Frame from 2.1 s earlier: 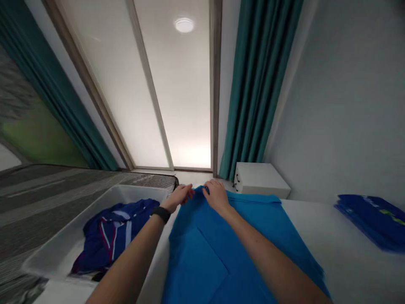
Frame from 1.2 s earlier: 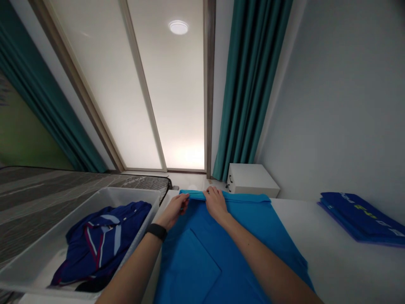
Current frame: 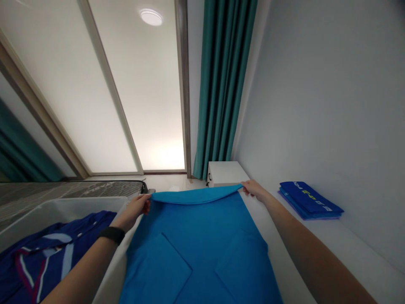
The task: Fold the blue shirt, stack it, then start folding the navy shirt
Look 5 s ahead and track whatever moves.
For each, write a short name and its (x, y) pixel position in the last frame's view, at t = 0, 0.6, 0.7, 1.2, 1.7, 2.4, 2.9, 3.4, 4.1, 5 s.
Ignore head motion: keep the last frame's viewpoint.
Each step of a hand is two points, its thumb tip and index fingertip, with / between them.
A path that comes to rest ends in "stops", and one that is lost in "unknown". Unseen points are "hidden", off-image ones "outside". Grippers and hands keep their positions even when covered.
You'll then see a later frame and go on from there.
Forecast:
bright blue T-shirt with white print: (201, 247) (201, 253) (201, 252) (203, 252) (200, 254) (201, 256) (203, 257) (202, 257) (202, 257) (198, 238)
left hand: (153, 195)/(150, 203) (147, 215)/(146, 223) (147, 213)/(146, 222) (142, 218)/(140, 224) (143, 219)/(140, 223) (144, 218)/(141, 222) (140, 215)/(139, 219) (142, 217)/(141, 215) (140, 217)/(142, 216) (140, 222)/(144, 219)
right hand: (242, 182)/(241, 191) (247, 208)/(249, 215) (247, 208)/(249, 216) (250, 215)/(254, 222) (251, 214)/(253, 219) (249, 212)/(253, 220) (251, 209)/(255, 217) (250, 212)/(252, 219) (247, 208)/(248, 211) (157, 195)/(151, 199)

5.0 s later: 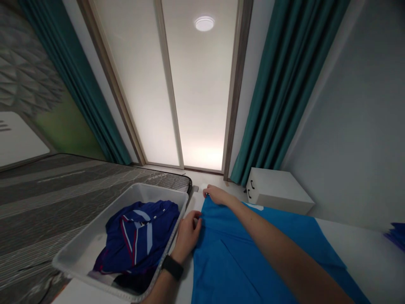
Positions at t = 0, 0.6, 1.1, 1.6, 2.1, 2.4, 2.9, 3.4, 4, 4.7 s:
bright blue T-shirt with white print: (259, 258) (258, 259) (259, 259) (259, 261) (261, 266) (263, 272) (264, 275) (263, 274) (262, 275) (269, 281)
left hand: (201, 220)/(202, 217) (200, 218)/(201, 219) (199, 220)/(200, 222) (198, 219)/(199, 221) (199, 221)/(201, 218) (198, 226)/(203, 219) (198, 226)/(201, 222) (197, 228)/(201, 222) (199, 223)/(202, 221) (216, 228)/(216, 225)
right hand: (210, 196)/(204, 198) (208, 197)/(205, 198) (208, 194)/(204, 194) (206, 192)/(208, 194) (212, 208)/(210, 208) (218, 232)/(218, 227) (225, 237)/(224, 232) (230, 232)/(226, 232) (240, 238)/(234, 236) (277, 246)/(267, 240)

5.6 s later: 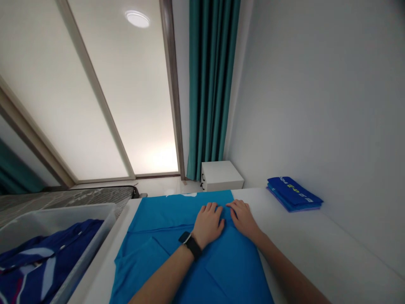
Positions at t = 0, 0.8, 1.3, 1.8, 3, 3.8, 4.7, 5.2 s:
bright blue T-shirt with white print: (191, 252) (188, 243) (188, 243) (188, 244) (189, 245) (191, 243) (192, 244) (194, 245)
left hand: (223, 220)/(223, 210) (227, 219)/(227, 213) (227, 220)/(227, 213) (227, 220)/(227, 214) (227, 221)/(227, 214) (218, 199)/(215, 190) (216, 201)/(214, 192) (193, 202)/(190, 193)
right hand: (231, 210)/(225, 208) (230, 187)/(231, 194) (228, 188)/(231, 193) (233, 194)/(235, 200) (220, 200)/(220, 191) stops

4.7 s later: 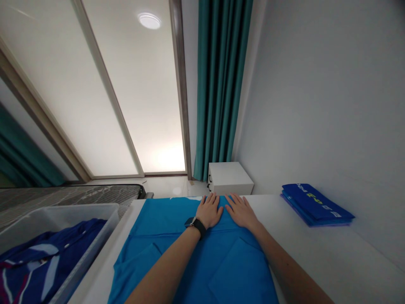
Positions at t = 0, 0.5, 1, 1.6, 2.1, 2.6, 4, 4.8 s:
left hand: (223, 207)/(221, 197) (198, 207)/(196, 196) (167, 208)/(165, 198) (163, 208)/(159, 198) (163, 208)/(159, 199) (149, 202)/(154, 201) (145, 204)/(150, 202) (143, 204)/(147, 204)

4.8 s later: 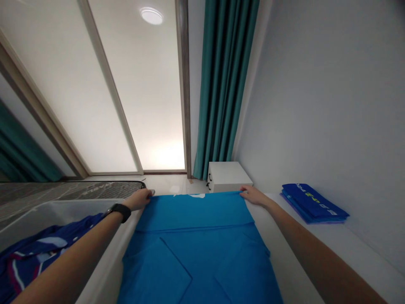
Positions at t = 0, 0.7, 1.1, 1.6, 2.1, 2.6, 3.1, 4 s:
bright blue T-shirt with white print: (199, 251) (200, 250) (200, 264) (202, 298) (200, 303) (199, 301) (200, 303) outside
left hand: (147, 200)/(151, 200) (141, 188)/(144, 187) (133, 196)/(136, 194) (117, 245)/(121, 240) (113, 275)/(125, 269) (121, 271)/(124, 263) (119, 274)/(123, 264) (120, 275)/(125, 264)
right hand: (240, 194)/(239, 194) (247, 184)/(246, 185) (253, 192)/(253, 192) (272, 235)/(269, 233) (276, 260)/(271, 262) (275, 260)/(269, 252) (274, 264)/(266, 256) (273, 263)/(267, 262)

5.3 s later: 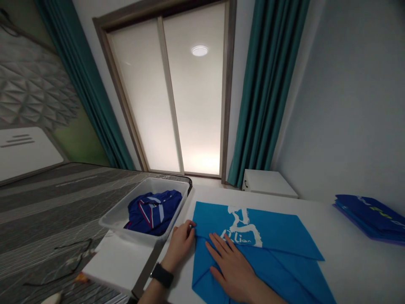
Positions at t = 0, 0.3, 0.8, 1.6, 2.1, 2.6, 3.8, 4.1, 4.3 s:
bright blue T-shirt with white print: (256, 253) (264, 257) (263, 256) (262, 257) stops
left hand: (194, 228)/(196, 228) (196, 239)/(200, 239) (191, 220)/(193, 213) (192, 219)/(195, 211) (196, 219)/(199, 217) (197, 214)/(201, 210) (199, 209)/(199, 206) stops
right hand: (211, 268)/(204, 242) (225, 280)/(213, 252) (200, 246)/(201, 239) (206, 222)/(206, 223) (210, 215)/(210, 217) (216, 218)/(213, 216) (203, 240)/(201, 238) (202, 239)/(202, 241) (202, 240)/(202, 243)

